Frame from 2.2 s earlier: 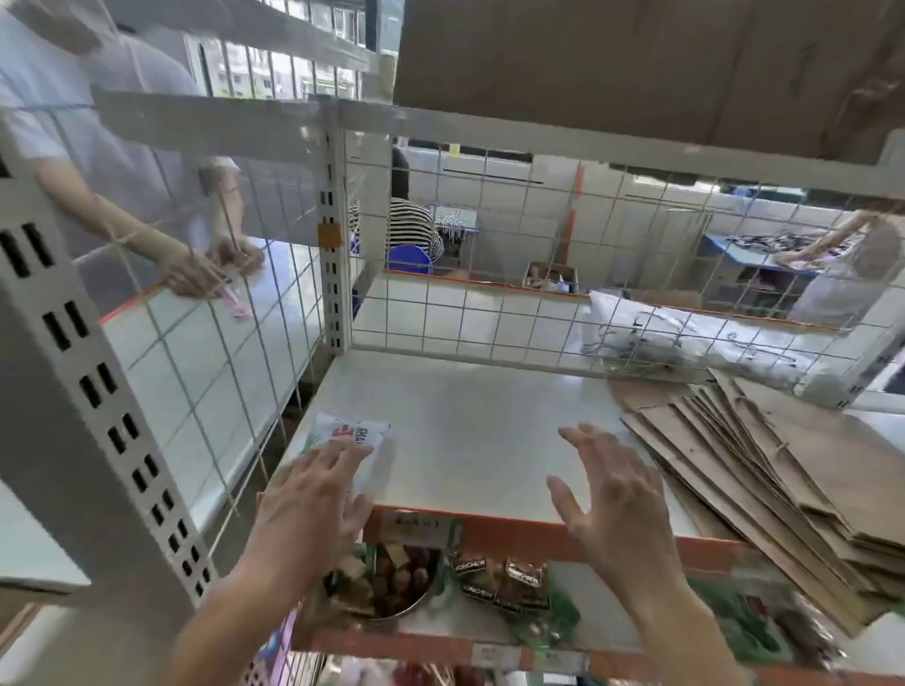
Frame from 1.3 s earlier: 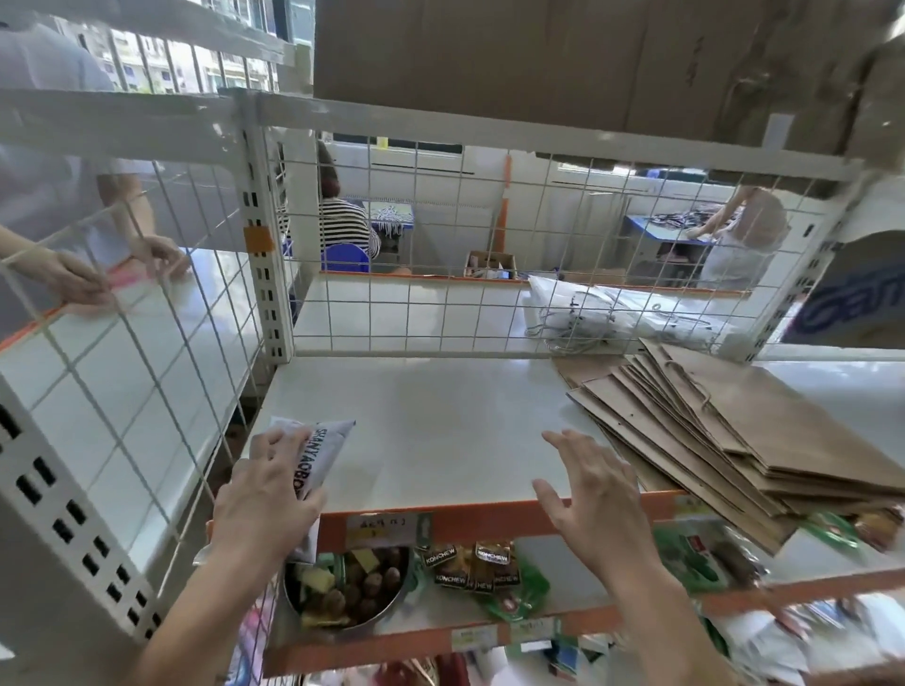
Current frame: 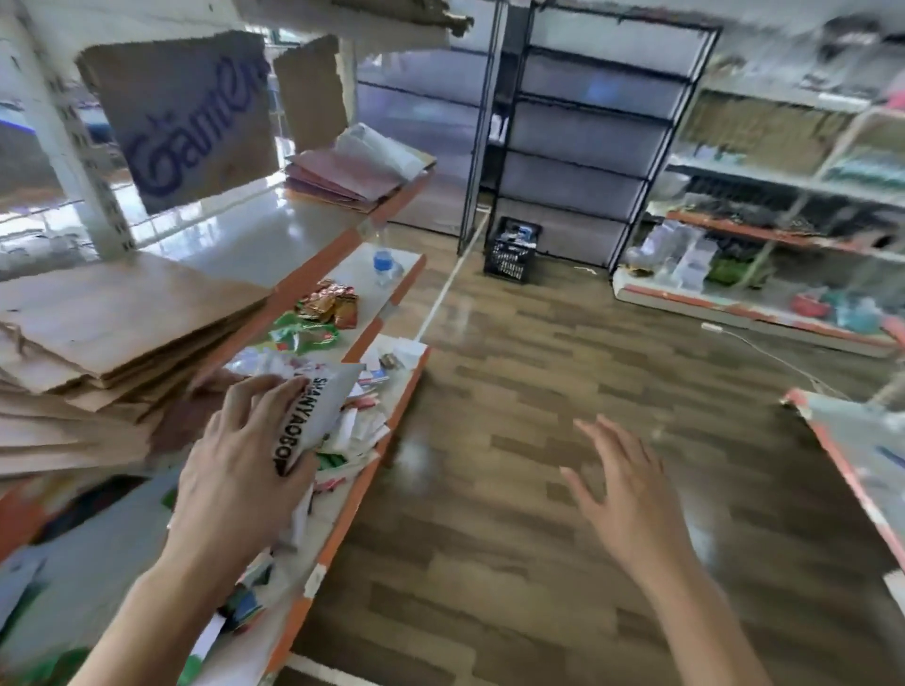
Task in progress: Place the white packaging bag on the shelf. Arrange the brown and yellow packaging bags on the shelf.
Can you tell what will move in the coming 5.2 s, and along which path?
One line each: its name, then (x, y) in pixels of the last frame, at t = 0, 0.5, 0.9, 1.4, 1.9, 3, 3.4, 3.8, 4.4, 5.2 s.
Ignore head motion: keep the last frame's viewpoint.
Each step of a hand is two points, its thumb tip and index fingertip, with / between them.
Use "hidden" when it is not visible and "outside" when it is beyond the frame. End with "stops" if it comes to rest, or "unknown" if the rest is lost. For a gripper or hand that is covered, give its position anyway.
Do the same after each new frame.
white chip bag: (286, 443) (452, 341) (538, 320) (634, 287) (720, 263) outside outside outside outside outside
left hand: (313, 448)/(302, 376) (457, 364)/(468, 314) (540, 340)/(558, 299) (633, 302)/(651, 269) (717, 277)/(740, 251) outside outside outside outside outside
right hand: (563, 475)/(575, 429) (669, 449)/(694, 423) (722, 432)/(755, 407) (790, 372)/(820, 355) (850, 343)/(881, 332) outside outside outside outside outside

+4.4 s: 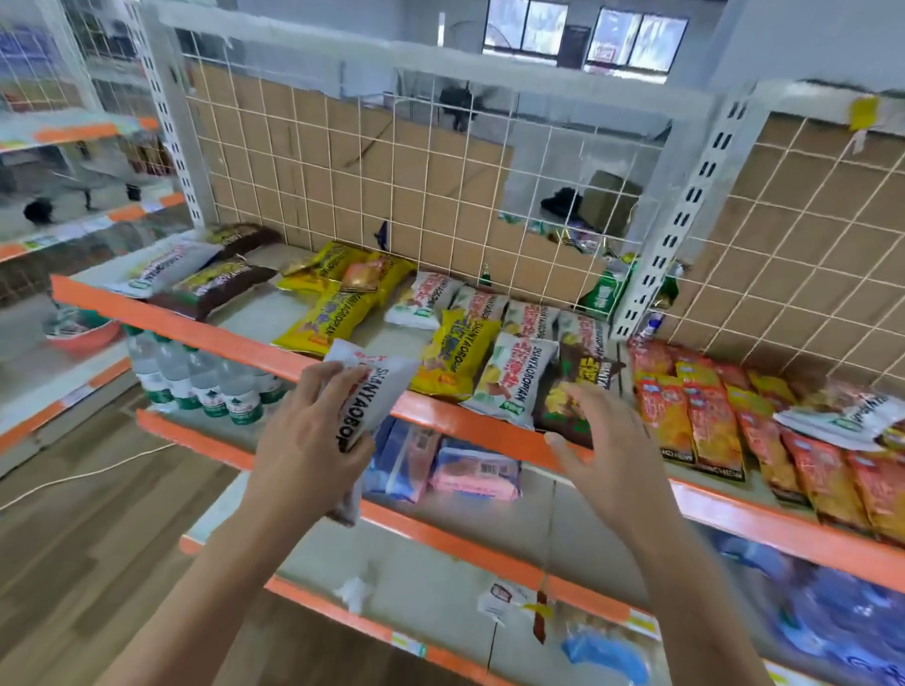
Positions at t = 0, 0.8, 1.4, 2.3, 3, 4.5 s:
white chip bag: (346, 420) (395, 335) stops
yellow chip bag: (454, 352) (454, 352) (454, 352) (457, 356) (464, 346) (209, 278)
brown chip bag: (577, 392) (577, 392) (577, 392) (577, 387) (597, 383) (336, 283)
left hand: (362, 439)/(364, 372) (409, 348)/(415, 320) (423, 326)/(412, 315) (486, 359)/(463, 306) (481, 354)/(468, 302) (219, 286)/(224, 239)
right hand: (548, 435)/(560, 385) (503, 334)/(518, 307) (515, 338)/(532, 317) (550, 383)/(592, 349) (579, 382)/(610, 338) (338, 288)/(362, 242)

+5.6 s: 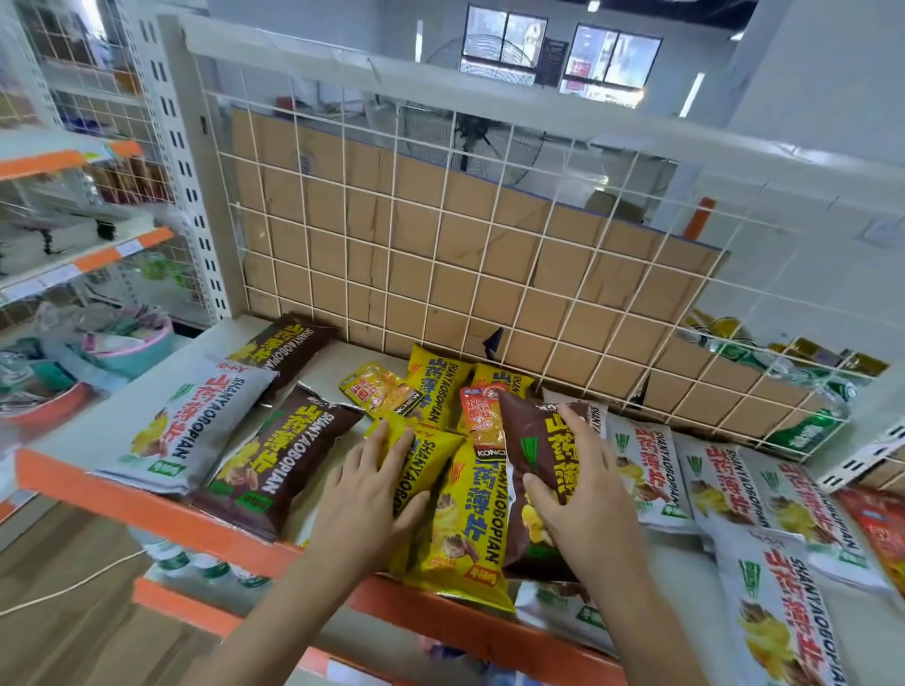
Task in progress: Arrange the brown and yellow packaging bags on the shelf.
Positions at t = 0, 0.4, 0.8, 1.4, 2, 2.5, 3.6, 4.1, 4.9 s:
brown chip bag: (544, 478) (518, 478) (454, 436) (373, 366) (349, 363) (347, 360) (339, 359) stops
white chip bag: (191, 421) (191, 421) (191, 421) (191, 421) (191, 421) (191, 421) (191, 407) (241, 374) (569, 509)
left hand: (425, 498)/(406, 449) (336, 459)/(321, 412) (237, 410)/(226, 381) (230, 371)/(246, 345) (237, 373)/(266, 355) (233, 374)/(255, 352) (212, 403)/(220, 349) (264, 367)/(276, 318) (594, 491)/(595, 434)
right hand: (527, 471)/(556, 398) (501, 474)/(530, 404) (429, 432)/(457, 365) (346, 351)/(384, 308) (328, 347)/(365, 317) (325, 335)/(374, 315) (327, 401)/(371, 374) (400, 421)/(448, 387) (717, 565)/(725, 507)

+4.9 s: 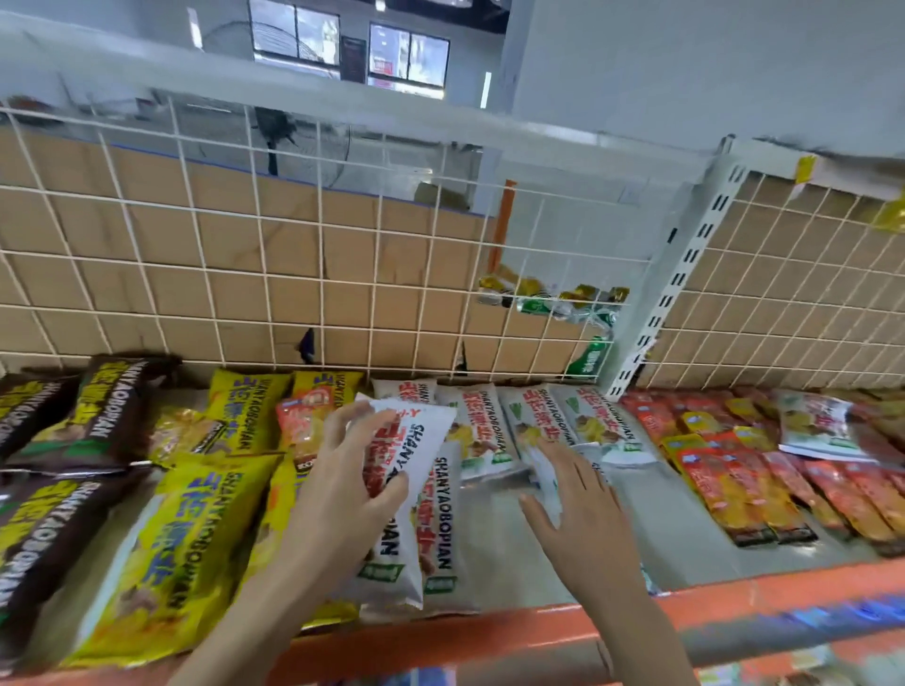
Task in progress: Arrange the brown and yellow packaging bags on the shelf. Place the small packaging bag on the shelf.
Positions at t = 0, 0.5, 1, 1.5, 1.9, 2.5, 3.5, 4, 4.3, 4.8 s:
white chip bag: (389, 492) (509, 508) (509, 517) (509, 501) stops
small yellow snack packet: (184, 434) (184, 434) (184, 434) (184, 434) (189, 436) (196, 437) (180, 363) (189, 413) (259, 469) (518, 621)
small red snack packet: (307, 426) (307, 426) (307, 426) (307, 426) (307, 426) (304, 419) (314, 392) (389, 446) (470, 519) outside
left hand: (410, 466)/(403, 410) (525, 473)/(507, 421) (543, 497)/(510, 491) (442, 464)/(431, 424) (237, 449)/(234, 423) (177, 444)/(206, 406) (191, 356)/(187, 354) (213, 391)/(189, 392) (275, 439)/(274, 434) (530, 581)/(536, 595)
right hand: (524, 493)/(530, 440) (595, 494)/(598, 449) (589, 481)/(594, 438) (525, 472)/(532, 419) (385, 436)/(391, 387) (290, 422)/(314, 376) (306, 387)/(332, 374) (388, 442)/(415, 419) (465, 513)/(492, 487) outside

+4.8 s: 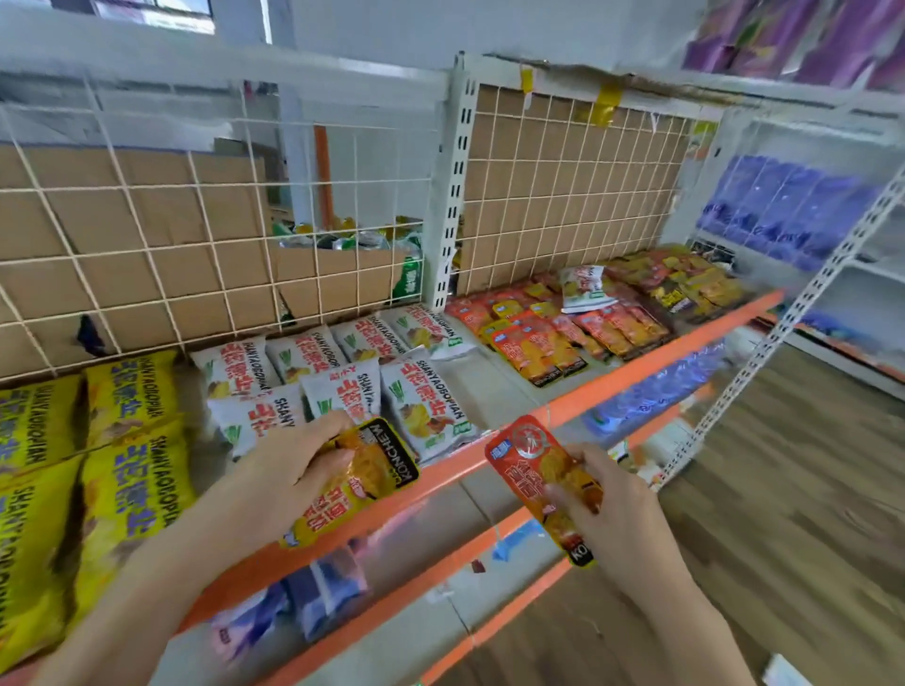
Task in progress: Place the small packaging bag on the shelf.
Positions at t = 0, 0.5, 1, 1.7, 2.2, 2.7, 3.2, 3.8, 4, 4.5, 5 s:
small yellow snack packet: (346, 481) (524, 469) (562, 357) (563, 326) (546, 340) (543, 334) (581, 316) (682, 260) (705, 256) (731, 265) (725, 243)
small red snack packet: (549, 485) (696, 499) (685, 401) (629, 341) (575, 341) (567, 351) stops
left hand: (357, 453)/(359, 459) (526, 440)/(516, 454) (563, 347)/(563, 352) (552, 316)/(561, 317) (525, 329)/(537, 329) (525, 320)/(533, 323) (569, 306)/(575, 306) (683, 249)/(656, 256) (698, 249)/(687, 250) (726, 258)/(724, 249) (708, 243)/(692, 241)
right hand: (542, 486)/(553, 465) (691, 498)/(705, 482) (682, 404)/(692, 392) (628, 334)/(629, 322) (568, 323)/(567, 320) (564, 335)/(569, 334) (650, 318)/(641, 313) (704, 282)/(697, 272) (722, 260)/(704, 260) (716, 270)/(727, 261) (725, 251)/(727, 255)

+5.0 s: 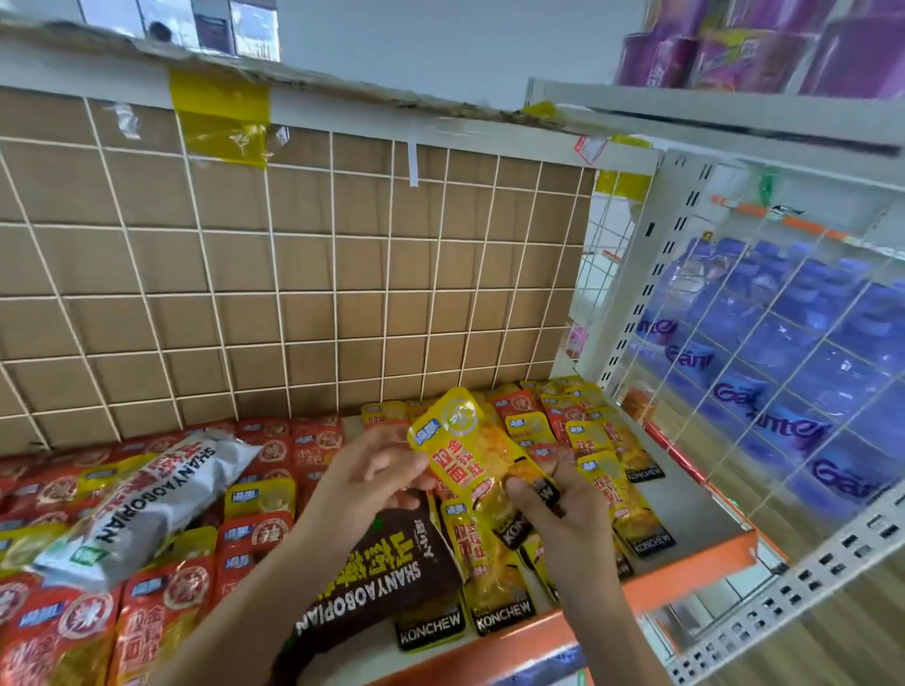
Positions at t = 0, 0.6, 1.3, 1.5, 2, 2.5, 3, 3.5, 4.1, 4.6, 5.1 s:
small yellow snack packet: (481, 464) (605, 507) (661, 495) (657, 498) (654, 499) (654, 499) (654, 499) (654, 499) hidden hidden hidden
white chip bag: (149, 505) (149, 505) (149, 505) (149, 505) (149, 505) (162, 496) (165, 491) (57, 509) outside hidden outside
brown chip bag: (371, 577) (371, 577) (371, 577) (371, 577) (371, 577) (344, 582) (347, 591) (336, 540) (87, 570) outside outside
left hand: (434, 457)/(427, 434) (514, 472)/(499, 443) (436, 477)/(445, 448) (418, 477)/(432, 451) (212, 498)/(218, 464) (192, 516)/(162, 439) (166, 521)/(139, 435) (58, 555)/(15, 449) outside unknown
right hand: (503, 476)/(507, 486) (588, 499)/(600, 507) (658, 480)/(680, 500) (656, 490)/(672, 468) (413, 514)/(430, 476) (337, 644)/(324, 506) (364, 606)/(318, 521) (321, 606)/(331, 500) (70, 638)/(77, 501) outside outside

